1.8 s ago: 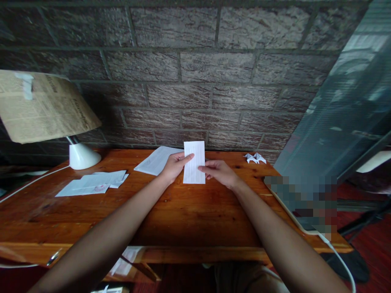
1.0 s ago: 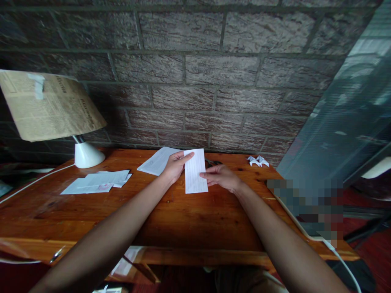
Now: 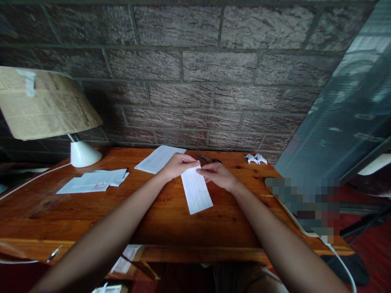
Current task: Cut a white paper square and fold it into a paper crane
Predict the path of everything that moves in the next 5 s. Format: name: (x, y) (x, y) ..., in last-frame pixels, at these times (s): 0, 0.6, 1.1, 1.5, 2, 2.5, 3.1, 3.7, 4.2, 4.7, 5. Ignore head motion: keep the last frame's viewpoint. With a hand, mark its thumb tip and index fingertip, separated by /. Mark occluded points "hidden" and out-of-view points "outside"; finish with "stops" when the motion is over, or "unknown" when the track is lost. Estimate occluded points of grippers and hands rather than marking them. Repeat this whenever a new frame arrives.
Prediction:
white lined folded paper: (196, 190) (185, 176) (184, 173) (187, 176) (199, 154) (201, 159) (199, 163) (198, 169) (206, 156) (205, 160) (206, 162)
left hand: (200, 165)/(199, 165) (188, 155)/(186, 156) (184, 151)/(181, 153) (189, 153)/(188, 153) (193, 161)/(195, 160) (196, 161)/(198, 163) (193, 158)/(194, 156) (195, 158)/(196, 157) stops
right hand: (196, 171)/(195, 174) (196, 185)/(197, 186) (201, 182)/(203, 188) (193, 179)/(196, 183) (203, 161)/(203, 164) (205, 159)/(203, 162) (206, 160)/(203, 158) (200, 165)/(198, 161) (210, 155)/(212, 152) (205, 162)/(203, 156) (203, 165)/(201, 158)

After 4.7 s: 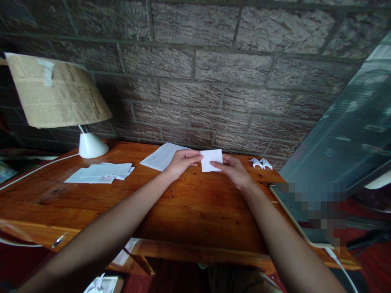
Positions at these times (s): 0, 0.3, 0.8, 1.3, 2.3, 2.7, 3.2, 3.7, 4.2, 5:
right hand: (212, 163)/(210, 156) (209, 165)/(207, 159) (209, 164)/(207, 159) (207, 165)/(206, 159) (213, 158)/(212, 158) (213, 158)/(212, 157) (213, 158)/(212, 157) (214, 156)/(212, 157) (217, 153)/(212, 154) (217, 154)/(215, 154)

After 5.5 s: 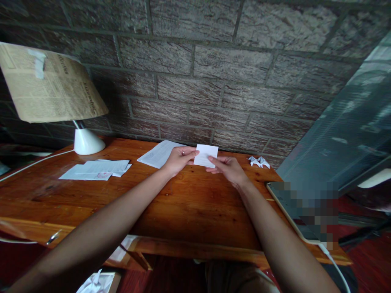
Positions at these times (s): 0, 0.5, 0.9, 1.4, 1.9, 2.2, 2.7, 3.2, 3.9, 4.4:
white lined folded paper: (206, 155) (205, 155) (204, 153) (205, 154) (198, 173) (198, 170) (198, 173) (203, 170) (201, 168) (200, 163)
left hand: (202, 152)/(201, 150) (200, 150)/(199, 149) (199, 150)/(198, 149) (200, 151)/(199, 150) (204, 161)/(204, 158) (202, 159)/(201, 159) (203, 161)/(202, 166) (198, 154)/(199, 152) (206, 160)/(206, 162) (204, 164)/(202, 156)
right hand: (210, 157)/(206, 159) (208, 158)/(206, 163) (212, 152)/(207, 160) (209, 160)/(208, 159) (205, 172)/(205, 174) (206, 163)/(205, 164) (205, 164)/(204, 166) (212, 162)/(210, 163) (209, 164)/(208, 165) (206, 168)/(207, 170)

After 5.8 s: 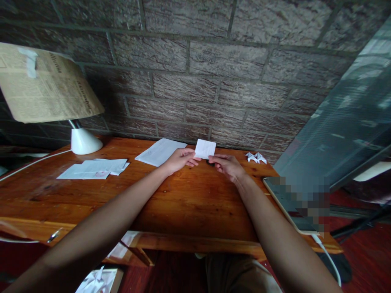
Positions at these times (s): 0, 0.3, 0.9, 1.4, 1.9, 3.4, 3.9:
white lined folded paper: (205, 150) (197, 160) (200, 169) (205, 165) (203, 158) (200, 159) (203, 163)
left hand: (199, 153)/(199, 155) (198, 154)/(198, 152) (203, 166)/(203, 162) (203, 172)/(204, 161) (202, 163)/(199, 143) (200, 157)/(200, 159) (197, 154)/(198, 152)
right hand: (208, 158)/(209, 157) (202, 163)/(203, 167) (204, 160)/(205, 162) (209, 152)/(208, 157) (210, 153)/(209, 157) (210, 153)/(208, 159) (207, 160)/(206, 160)

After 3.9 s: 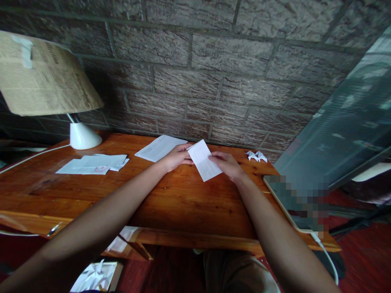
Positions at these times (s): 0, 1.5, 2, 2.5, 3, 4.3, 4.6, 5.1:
white lined folded paper: (204, 160) (200, 172) (200, 183) (201, 187) (208, 178) (213, 180) (214, 182) (227, 173)
left hand: (197, 151)/(199, 149) (196, 163)/(198, 160) (204, 175)/(205, 172) (205, 176)/(208, 171) (210, 170)/(212, 165) (214, 176)/(215, 165) (212, 175)/(215, 170) (219, 167)/(216, 165)
right hand: (208, 158)/(207, 157) (204, 161)/(202, 160) (212, 182)/(207, 175) (218, 183)/(215, 176) (221, 175)/(217, 170) (227, 179)/(227, 167) (226, 180)/(226, 171) (243, 178)/(239, 170)

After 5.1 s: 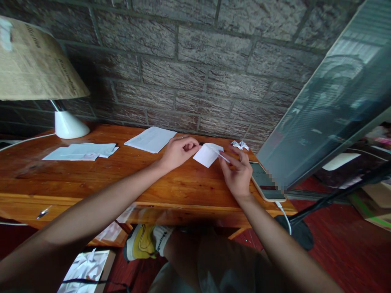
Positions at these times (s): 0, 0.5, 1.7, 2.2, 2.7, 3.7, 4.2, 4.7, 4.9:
left hand: (202, 149)/(200, 149) (203, 148)/(206, 148) (202, 149)/(201, 148) (206, 156)/(206, 154) (207, 158)/(206, 155) (204, 147)/(203, 150) stops
right hand: (222, 157)/(219, 151) (205, 171)/(200, 158) (205, 157)/(204, 157) (211, 158)/(206, 164) (212, 157)/(209, 163) (209, 158)/(206, 163) (208, 160)/(205, 165) (206, 162)/(205, 164) (206, 162)/(205, 164)

